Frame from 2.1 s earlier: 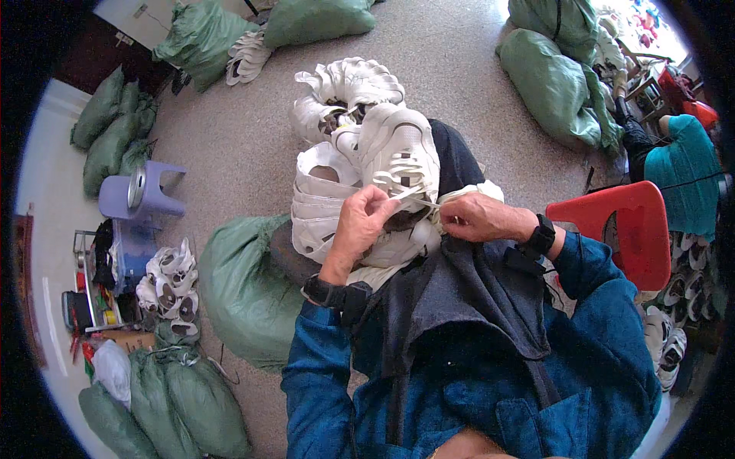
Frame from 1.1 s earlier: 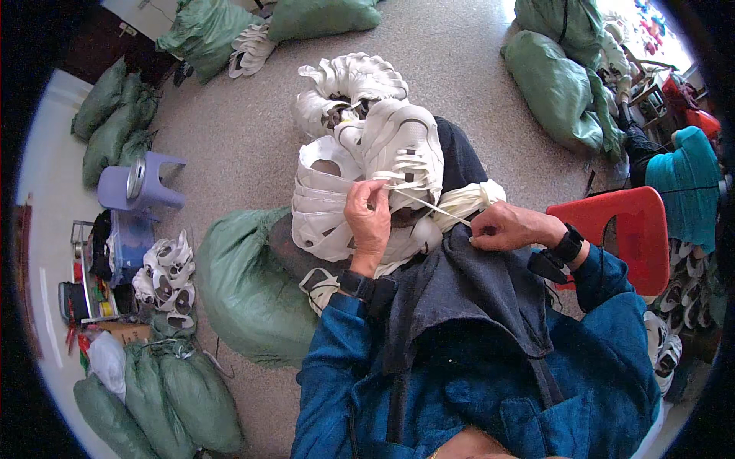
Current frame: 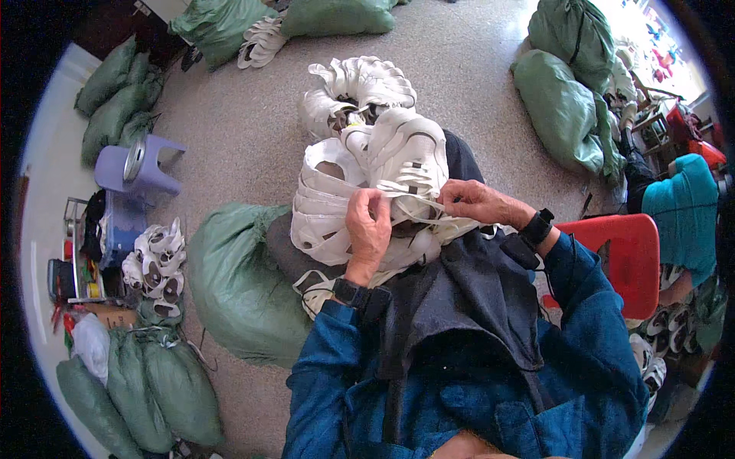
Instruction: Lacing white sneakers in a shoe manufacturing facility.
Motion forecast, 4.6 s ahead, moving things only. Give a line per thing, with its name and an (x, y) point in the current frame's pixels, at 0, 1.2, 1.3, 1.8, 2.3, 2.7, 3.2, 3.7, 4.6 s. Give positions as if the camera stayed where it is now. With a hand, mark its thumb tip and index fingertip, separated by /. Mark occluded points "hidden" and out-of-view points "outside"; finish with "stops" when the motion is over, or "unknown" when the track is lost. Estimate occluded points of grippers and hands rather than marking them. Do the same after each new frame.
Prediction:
white sneaker upper with brown lining: (408, 168) (327, 147) (326, 147) (340, 147) (334, 148) (289, 167) (291, 199) (343, 145) (343, 145)
nested stack of white sneaker uppers: hidden (399, 143) (399, 143) (403, 174) (397, 180) (400, 109) (407, 154) (422, 144) (410, 154)
white shoelace: (410, 193) (371, 198) (368, 199) (379, 207) (365, 219) (330, 208) (363, 197) hidden hidden
left hand: (386, 197)/(379, 195) (356, 241)/(352, 234) (352, 240)/(351, 230) (373, 211)/(377, 185) (364, 220)/(356, 213) (308, 224)/(309, 227) (355, 202)/(344, 198) (371, 139)/(364, 133) (352, 87)/(373, 101)
right hand: (447, 209)/(448, 210) (315, 175)/(311, 181) (337, 164)/(333, 167) (389, 143)/(398, 132) (383, 143)/(382, 136) (376, 16)/outside (417, 111)/(423, 103) (424, 107)/(435, 83) (396, 102)/(406, 94)

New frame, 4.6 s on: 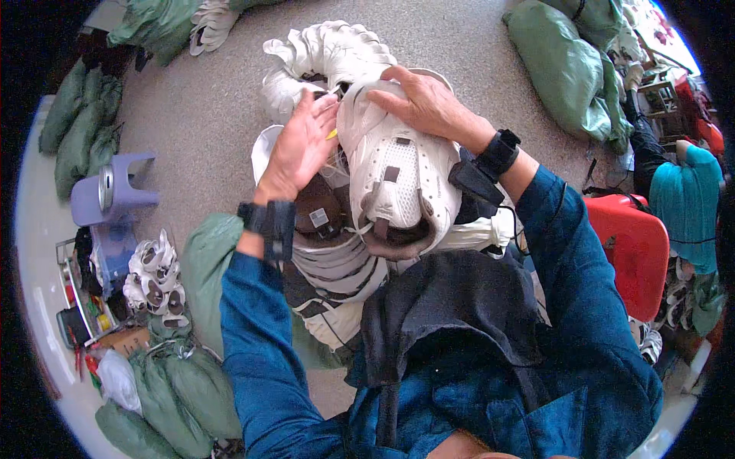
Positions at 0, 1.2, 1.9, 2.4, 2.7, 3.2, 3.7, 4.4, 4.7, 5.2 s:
nested stack of white sneaker uppers: (399, 170) (410, 157) (414, 164) (414, 164) (413, 147) (413, 141) (407, 149) (406, 143) (404, 134) (412, 146)
white shoelace: hidden (441, 233) (465, 268) (449, 257) (464, 193) (431, 182) (443, 177) (424, 178) (426, 170) (376, 177)
left hand: (311, 87)/(344, 94) (433, 213)/(436, 172) (376, 310)/(386, 313) (396, 261)/(379, 264) (425, 172)/(403, 153) (432, 188)/(425, 183) (445, 193)/(432, 186) (425, 194)/(426, 193) (422, 177)/(418, 170) (338, 203)/(328, 214)
right hand: (374, 99)/(386, 81) (454, 237)/(454, 232) (550, 256)/(548, 271) (543, 178)/(533, 202) (457, 151)/(443, 148) (442, 176)/(443, 179) (444, 170)/(454, 176) (434, 171)/(445, 165) (433, 178)/(457, 171) (435, 173)/(447, 159)

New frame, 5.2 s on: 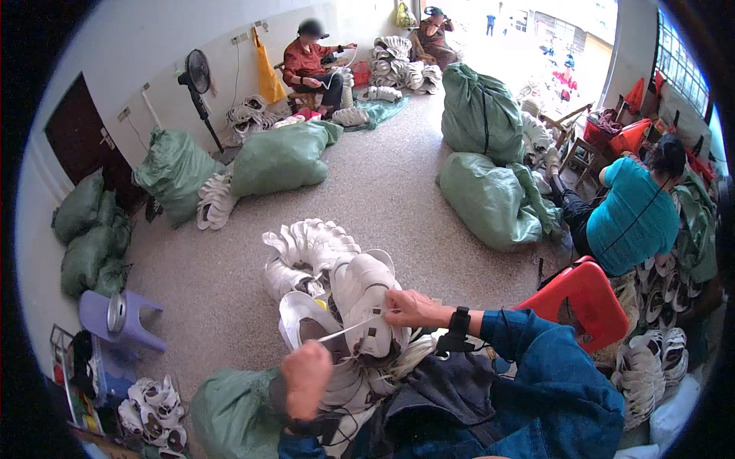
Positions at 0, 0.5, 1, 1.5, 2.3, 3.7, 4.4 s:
white shoelace: (350, 327) (392, 322) (391, 325) (410, 327) (399, 316) (388, 322) (376, 311)
left hand: (329, 346)/(322, 354) (387, 352)/(395, 346) (390, 323)/(400, 321) (369, 353)/(380, 360) (401, 341)/(400, 344) (373, 325)/(369, 321) (362, 289)/(359, 285)
right hand: (387, 317)/(394, 308) (399, 292)/(385, 292) (392, 365)/(404, 376) (438, 300)/(434, 304) (419, 328)/(409, 329) (396, 330)/(393, 325) (377, 320)/(375, 315)

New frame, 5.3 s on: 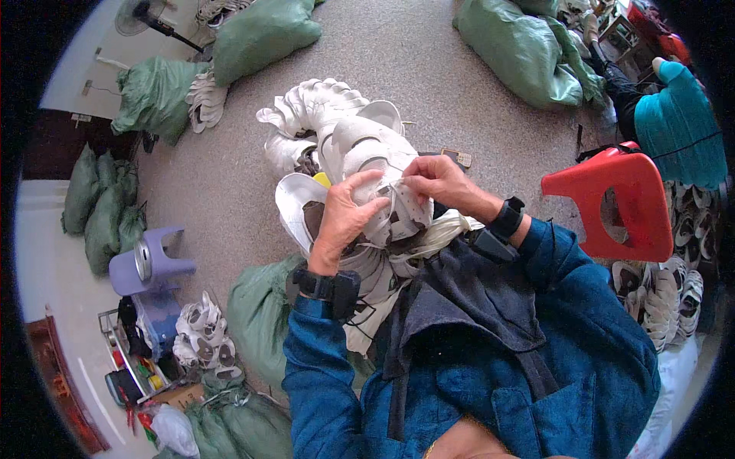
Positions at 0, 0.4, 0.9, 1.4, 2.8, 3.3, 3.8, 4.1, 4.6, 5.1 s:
white shoelace: (396, 184) (393, 186) (394, 188) (389, 187) (375, 202) (361, 193) (387, 197) (386, 179) (407, 169) (394, 188)
left hand: (385, 198)/(382, 176) (385, 195)/(380, 177) (384, 195)/(378, 177) (383, 194)/(379, 178) (359, 203)/(356, 195) (364, 208)/(361, 199) (372, 210)/(378, 206) (366, 213)/(375, 210) (372, 189)/(374, 189) (374, 194)/(375, 186)
right hand: (404, 181)/(403, 185) (401, 183)/(403, 182) (403, 186)/(405, 187) (401, 184)/(403, 183) (386, 191)/(382, 182) (361, 200)/(356, 191) (390, 173)/(378, 172) (369, 108)/(360, 116) (460, 121)/(454, 126) (423, 195)/(412, 191)

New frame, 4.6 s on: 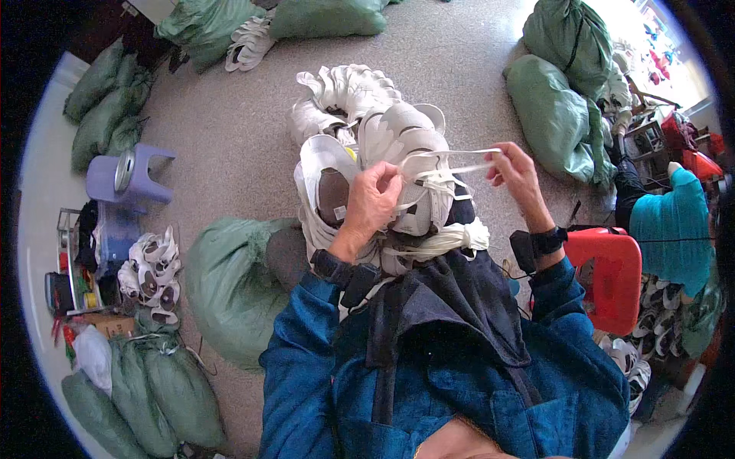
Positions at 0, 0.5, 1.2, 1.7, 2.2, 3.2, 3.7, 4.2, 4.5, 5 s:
nested stack of white sneaker uppers: (407, 166) (407, 165) (408, 162) (404, 155) (397, 158) (413, 153) (406, 164) (408, 166) (402, 175) (402, 175)
white shoelace: (436, 172) (421, 183) (427, 181) (424, 171) (401, 177) (386, 176) (396, 195) (409, 172) (410, 194) (403, 202)
left hand: (400, 177)/(401, 177) (399, 182)/(402, 175) (398, 201)/(403, 170) (398, 178)/(394, 171) (381, 182)/(379, 179) (392, 192)/(384, 184) (416, 224)/(410, 201) (418, 211)/(415, 207) (389, 228)/(392, 217) (401, 242)/(407, 232)
right hand: (496, 151)/(488, 153) (444, 199)/(437, 191) (415, 207)/(418, 200) (410, 191)/(410, 180) (394, 192)/(398, 185) (426, 194)/(425, 203) (393, 167)/(389, 175) (415, 141)/(400, 149) (424, 145)/(413, 145) (422, 197)/(411, 186)

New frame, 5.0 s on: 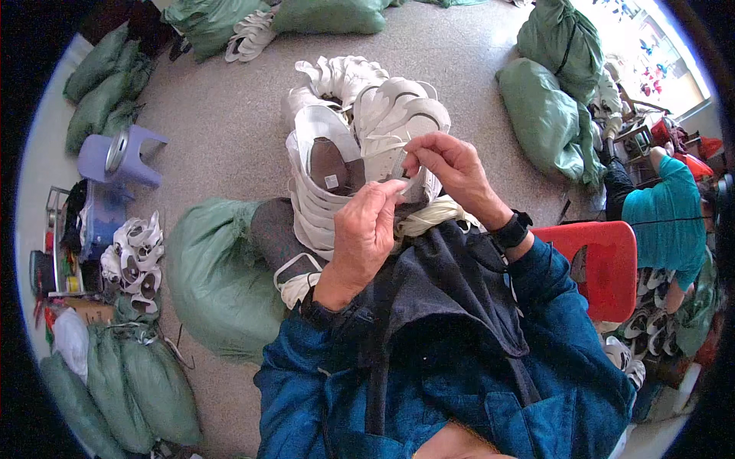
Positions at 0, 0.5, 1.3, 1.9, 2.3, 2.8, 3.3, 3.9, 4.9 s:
nested stack of white sneaker uppers: (400, 138) (405, 139) (407, 133) (409, 137) (407, 139) (418, 150) (405, 139) (399, 138) (399, 138)
white shoelace: (400, 155) (398, 157) (404, 148) (431, 217) (424, 219) (438, 184) (421, 165) (412, 165) (412, 152)
left hand: (397, 193)/(404, 182) (397, 171)/(397, 154) (415, 184)/(381, 141) (422, 175)/(377, 133) (420, 167)/(371, 135) (460, 231)/(460, 202) (442, 210)/(441, 208) (439, 197)/(439, 192) (439, 194)/(437, 193)
right hand: (418, 154)/(407, 144) (404, 170)/(402, 167) (420, 158)/(417, 158) (432, 316)/(426, 321) (442, 308)/(436, 323) (548, 222)/(532, 229) (439, 156)/(429, 142) (411, 144)/(406, 135) (407, 124)/(401, 115)

